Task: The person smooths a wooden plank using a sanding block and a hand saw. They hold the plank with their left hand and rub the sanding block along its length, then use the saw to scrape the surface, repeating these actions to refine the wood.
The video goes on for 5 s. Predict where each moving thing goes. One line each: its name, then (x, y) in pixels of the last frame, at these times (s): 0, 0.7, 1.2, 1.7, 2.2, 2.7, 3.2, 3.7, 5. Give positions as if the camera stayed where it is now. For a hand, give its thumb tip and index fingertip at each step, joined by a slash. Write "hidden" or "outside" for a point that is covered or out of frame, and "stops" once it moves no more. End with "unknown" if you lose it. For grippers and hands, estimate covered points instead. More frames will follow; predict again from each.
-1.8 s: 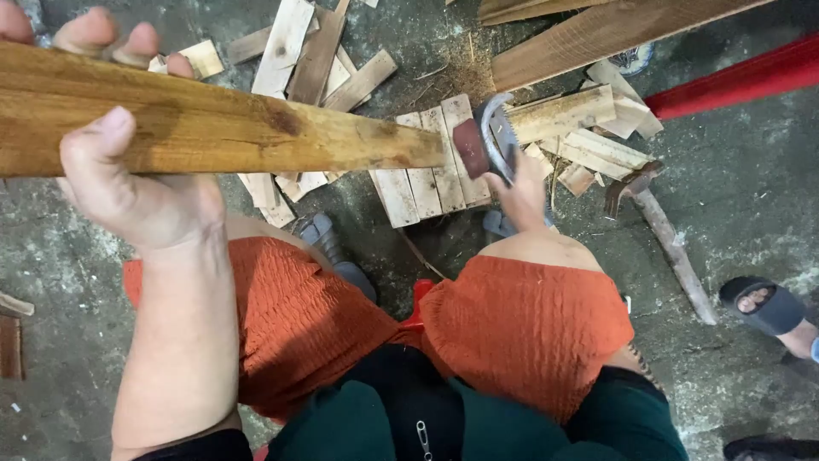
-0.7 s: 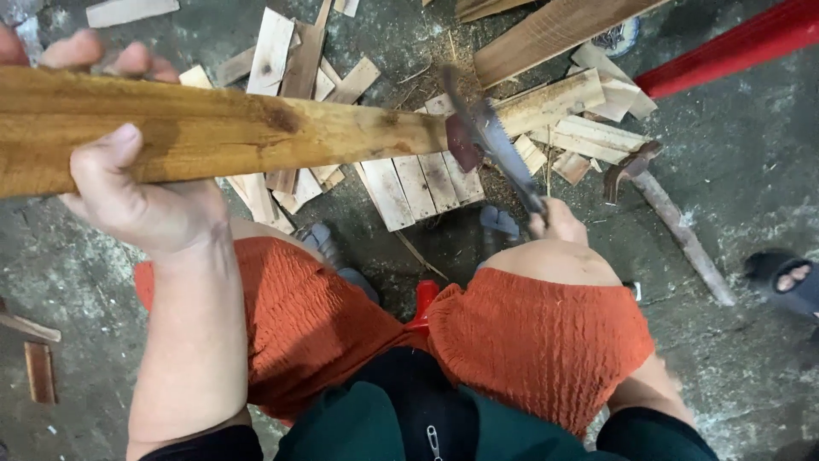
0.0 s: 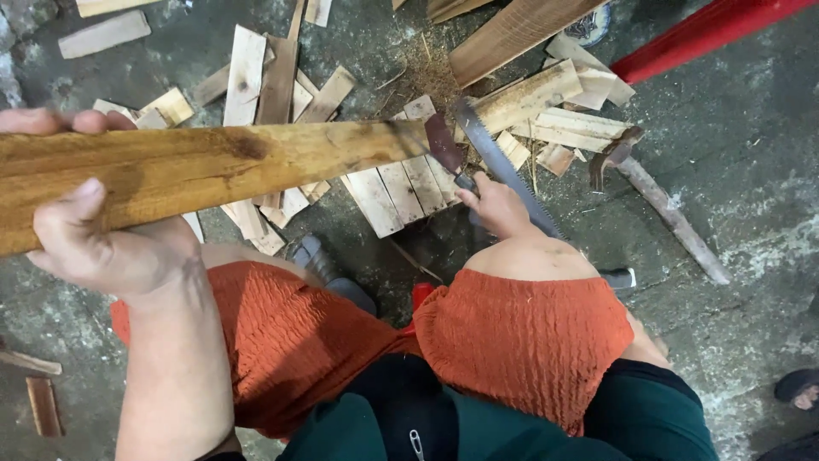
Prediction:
long yellow-brown wooden plank: (198, 166) (180, 176) (198, 163) (103, 172) (67, 169) (119, 148) (118, 165) (65, 146) (113, 126)
hooked billhook knife with wooden handle: (453, 170) (494, 156) (500, 189) stops
left hand: (80, 187)/(40, 143) outside outside outside outside outside outside outside outside/(8, 68)
right hand: (459, 192)/(478, 195) (507, 190)/(521, 188) (522, 135)/(526, 106) (458, 100)/(455, 92) (464, 23)/(469, 39) outside (455, 83)/(448, 83) outside (507, 20)/(519, 31)

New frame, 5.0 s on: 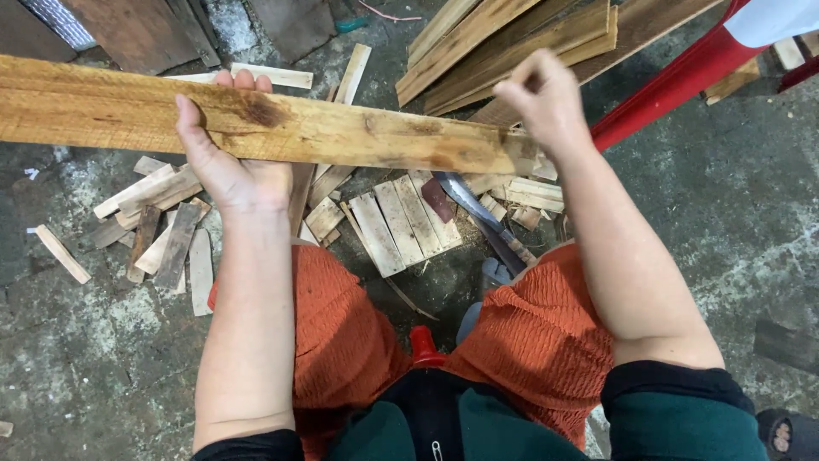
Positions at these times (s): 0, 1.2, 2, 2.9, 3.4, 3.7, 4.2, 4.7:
long yellow-brown wooden plank: (262, 124) (246, 130) (216, 135) (237, 136) (245, 141) (255, 140) (297, 106) (301, 125)
hooked billhook knife with wooden handle: (493, 225) (493, 225) (493, 225) (493, 225) (493, 225) (493, 225) (497, 217) (454, 220)
left hand: (180, 100)/(216, 83) (135, 110)/(179, 88) (125, 115)/(176, 97) (111, 121)/(166, 97) (110, 124)/(156, 102) (204, 108)/(210, 95) (300, 92)/(293, 75) (315, 123)/(285, 91)
right hand: (503, 90)/(511, 94) (584, 43)/(590, 63) (502, 97)/(504, 107) (502, 111)/(504, 116) (581, 85)/(580, 99) (534, 232)/(541, 220) (516, 257)/(526, 248) (475, 254)/(483, 254)

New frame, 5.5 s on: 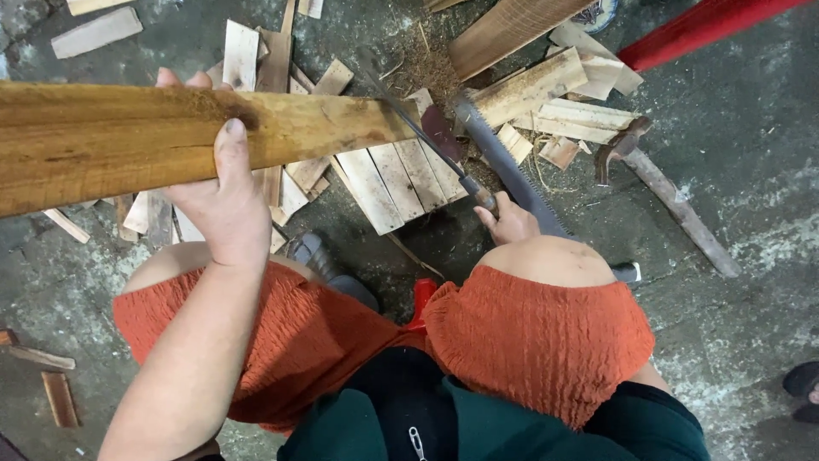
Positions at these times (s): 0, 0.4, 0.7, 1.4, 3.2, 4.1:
long yellow-brown wooden plank: (205, 133) (205, 136) (187, 136) (46, 187) (41, 197) outside
reddish-brown sandpaper piece with pale back: (440, 132) (440, 132) (440, 132) (445, 123) outside (346, 141)
hooked billhook knife with wooden handle: (458, 172) (464, 157) (512, 157) (509, 163) stops
left hand: (229, 123)/(162, 89) (239, 129)/(166, 89) (110, 151)/(53, 66) outside outside outside
right hand: (477, 208)/(495, 210) (487, 198)/(503, 201) (535, 193)/(553, 184) (461, 137)/(472, 123) (72, 243)/(2, 226) (345, 169)/(323, 138)

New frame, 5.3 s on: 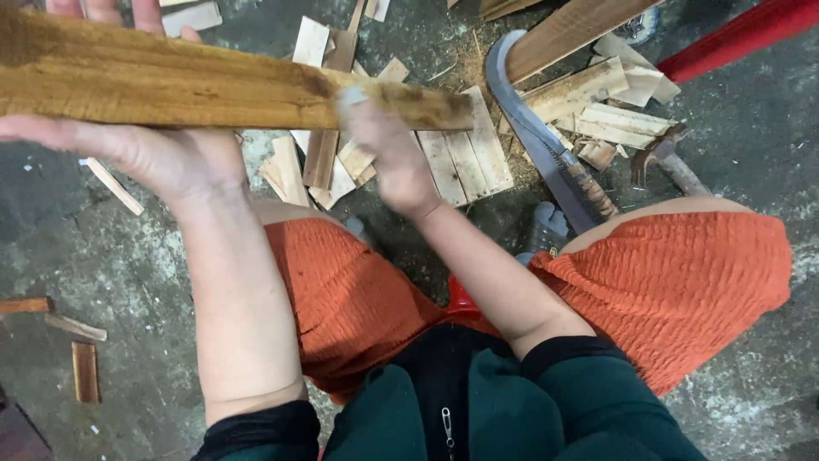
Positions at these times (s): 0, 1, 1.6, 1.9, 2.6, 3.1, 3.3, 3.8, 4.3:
long yellow-brown wooden plank: (230, 90) (255, 99) (253, 86) (315, 18) (480, 73) (407, 34) (315, 43) (206, 85) (215, 84)
reddish-brown sandpaper piece with pale back: (353, 105) (409, 96) (471, 125) (460, 125) (421, 125) (425, 98) (400, 114) (440, 116) (389, 96)
left hand: (19, 150)/(54, 1) (39, 154)/(62, 2) (201, 94)/(182, 13) (407, 72)/outside (425, 99)/(435, 81) (390, 133)/(350, 103) (295, 57)/outside (150, 46)/(180, 7) (183, 54)/(219, 11)
right hand: (377, 142)/(357, 122) (424, 130)/(412, 101) (453, 130)/(465, 119) (470, 154)/(466, 123) (402, 130)/(397, 108) (456, 63)/(442, 78) (429, 81)/(411, 83) (450, 122)/(445, 68) (406, 130)/(393, 109)

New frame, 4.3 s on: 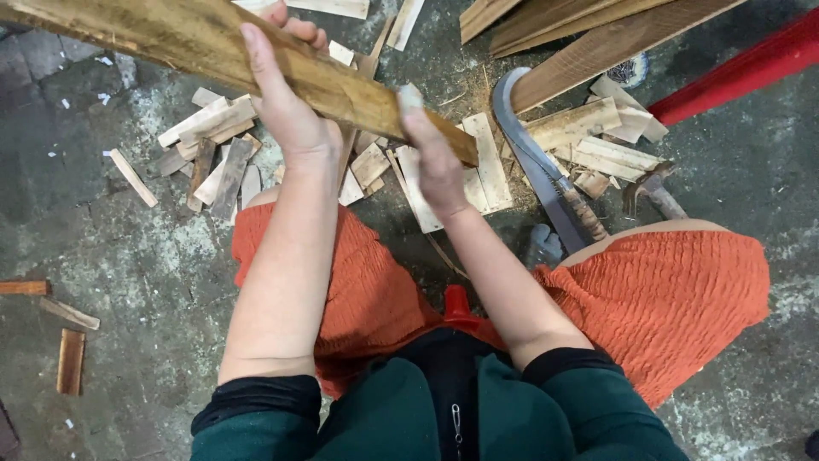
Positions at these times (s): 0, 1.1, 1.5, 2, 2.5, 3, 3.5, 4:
long yellow-brown wooden plank: (269, 67) (286, 67) (304, 62) (309, 66) (289, 61) stops
reddish-brown sandpaper piece with pale back: (409, 101) (418, 98) (366, 96) (403, 109) (465, 126) (440, 124) (397, 130) (426, 120)
left hand: (250, 36)/(280, 9) (257, 45)/(290, 14) (256, 28)/(291, 4) (234, 20)/(264, 9) (234, 19)/(265, 1) (255, 20)/(283, 5) (256, 23)/(280, 9) (263, 24)/(288, 3)
right hand: (422, 133)/(412, 114) (427, 112)/(415, 92) (398, 135)/(377, 108) (414, 141)/(403, 108) (479, 131)/(483, 114) (425, 133)/(443, 79) (410, 140)/(396, 111) (433, 129)/(411, 114)

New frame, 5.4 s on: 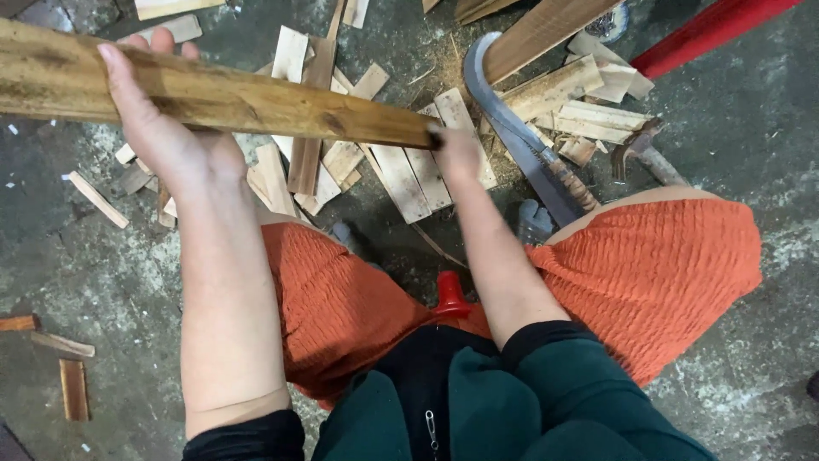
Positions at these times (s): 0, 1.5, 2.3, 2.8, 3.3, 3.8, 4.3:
long yellow-brown wooden plank: (218, 96) (232, 80) (239, 86) (184, 48) (196, 44) (180, 58) (160, 49)
reddish-brown sandpaper piece with pale back: (438, 136) (455, 176) (456, 144) (289, 74) (259, 39) (413, 96) (439, 99)
left hand: (108, 57)/(130, 48) (206, 43)/(157, 34) (83, 49)/(112, 4) (76, 84)/outside (103, 47)/outside (81, 43)/(121, 14) (78, 45)/(97, 4)
right hand: (437, 134)/(429, 121) (487, 111)/(475, 116) (449, 151)/(462, 130) (301, 99)/(274, 71) (283, 91)/(252, 51) (400, 116)/(392, 81) (429, 119)/(417, 89)

